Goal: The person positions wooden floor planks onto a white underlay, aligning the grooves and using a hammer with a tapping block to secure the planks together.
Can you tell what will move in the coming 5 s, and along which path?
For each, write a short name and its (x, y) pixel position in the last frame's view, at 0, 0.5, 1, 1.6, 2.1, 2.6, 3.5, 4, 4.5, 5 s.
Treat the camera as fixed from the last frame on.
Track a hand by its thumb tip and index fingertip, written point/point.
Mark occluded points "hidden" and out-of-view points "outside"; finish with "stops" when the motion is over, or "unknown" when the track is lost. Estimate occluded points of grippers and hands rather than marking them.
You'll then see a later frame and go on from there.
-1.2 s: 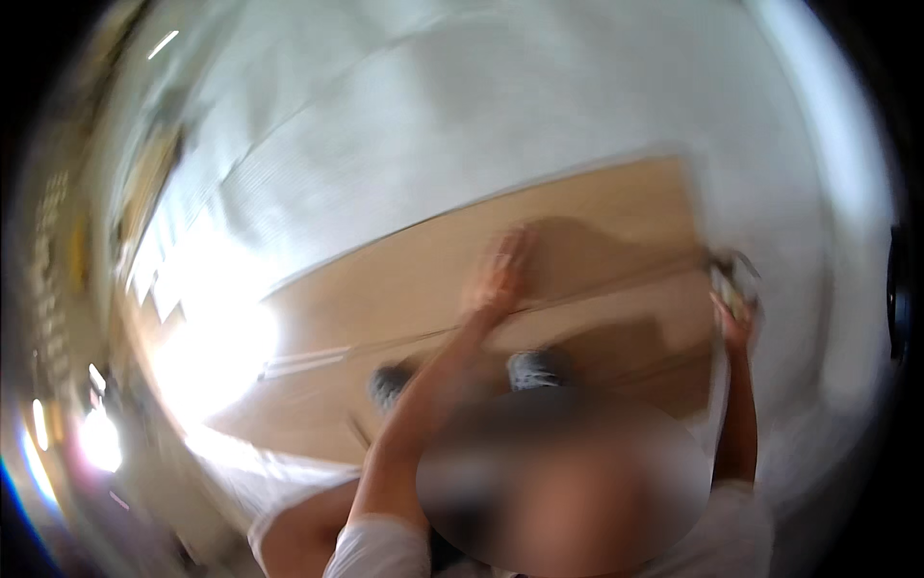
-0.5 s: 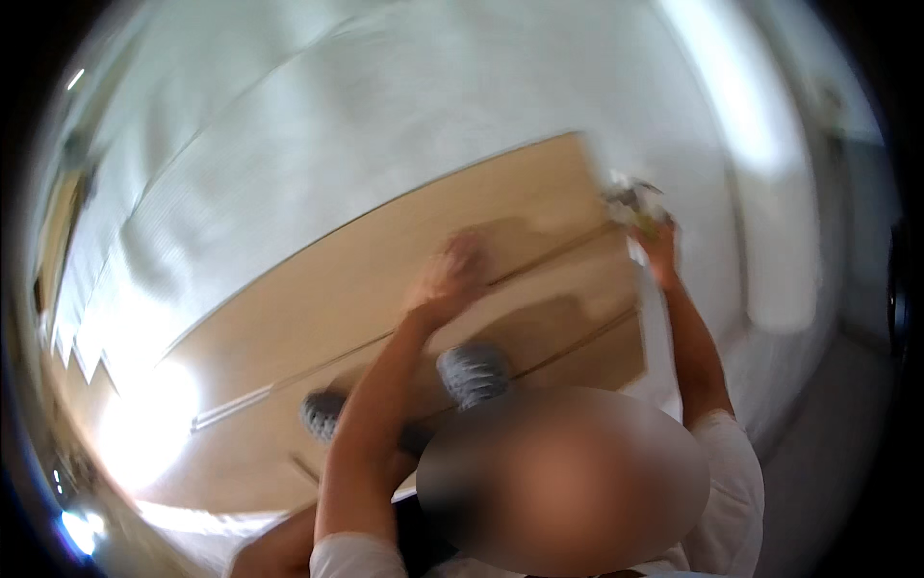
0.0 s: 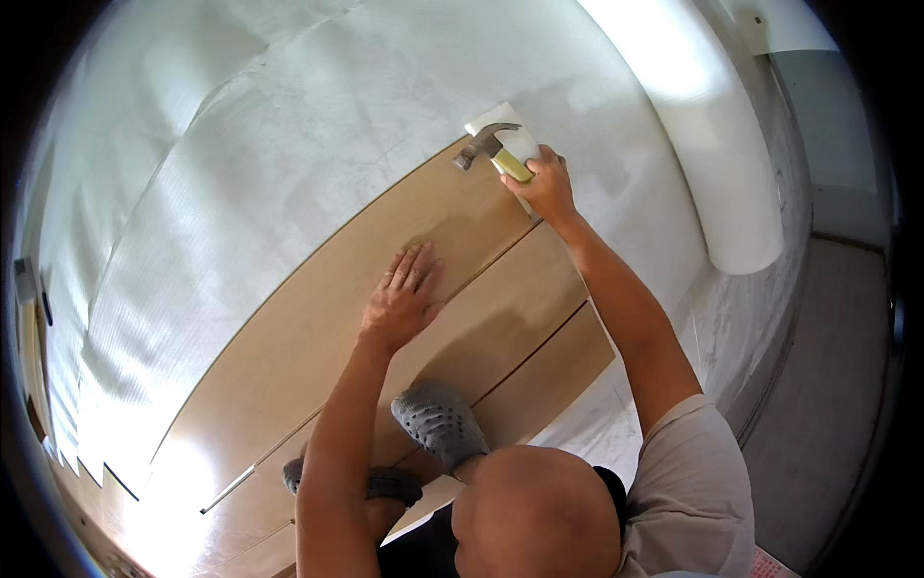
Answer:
claw hammer with yellow handle: (505, 162) (541, 145) (590, 144) (594, 128) (593, 136) (575, 130) (458, 199) (437, 243) (546, 369) (579, 426)
white tapping block: (504, 136) (507, 155) (523, 152) (524, 151) (523, 152) (534, 138) (437, 218) (428, 229) (546, 339) (587, 403)
left hand: (441, 305)/(441, 262) (503, 243)/(511, 200) (541, 222)/(532, 176) (537, 224)/(533, 177) (533, 226)/(534, 178) (511, 222)/(514, 183) (196, 453)/(184, 465) (169, 451)/(161, 460) (183, 474)/(170, 473) (205, 509)/(204, 512)
right hand: (510, 186)/(525, 176) (545, 168)/(550, 163) (574, 155)/(566, 145) (596, 141)/(589, 134) (598, 144)/(589, 131) (573, 135)/(577, 129) (456, 205)/(476, 170) (451, 248)/(462, 218) (540, 364)/(562, 348) (561, 424)/(575, 421)

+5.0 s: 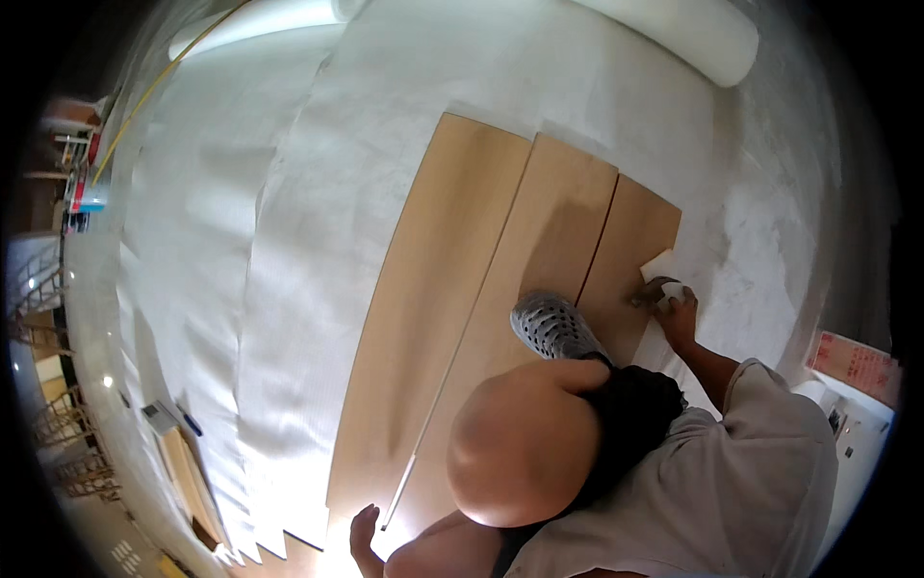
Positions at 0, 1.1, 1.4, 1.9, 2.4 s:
claw hammer with yellow handle: (664, 299) (689, 314) (693, 282) hidden hidden
white tapping block: (664, 276) (691, 293) (696, 271) hidden hidden
left hand: (374, 510)/(374, 514) (421, 277)/(413, 249) (428, 251)/(415, 227) (436, 134)/(430, 115) (435, 132)/(434, 116)
right hand: (656, 309)/(668, 301) (677, 318)/(685, 309) (615, 221)/(613, 214) (508, 163)/(503, 138) (512, 168)/(506, 144)

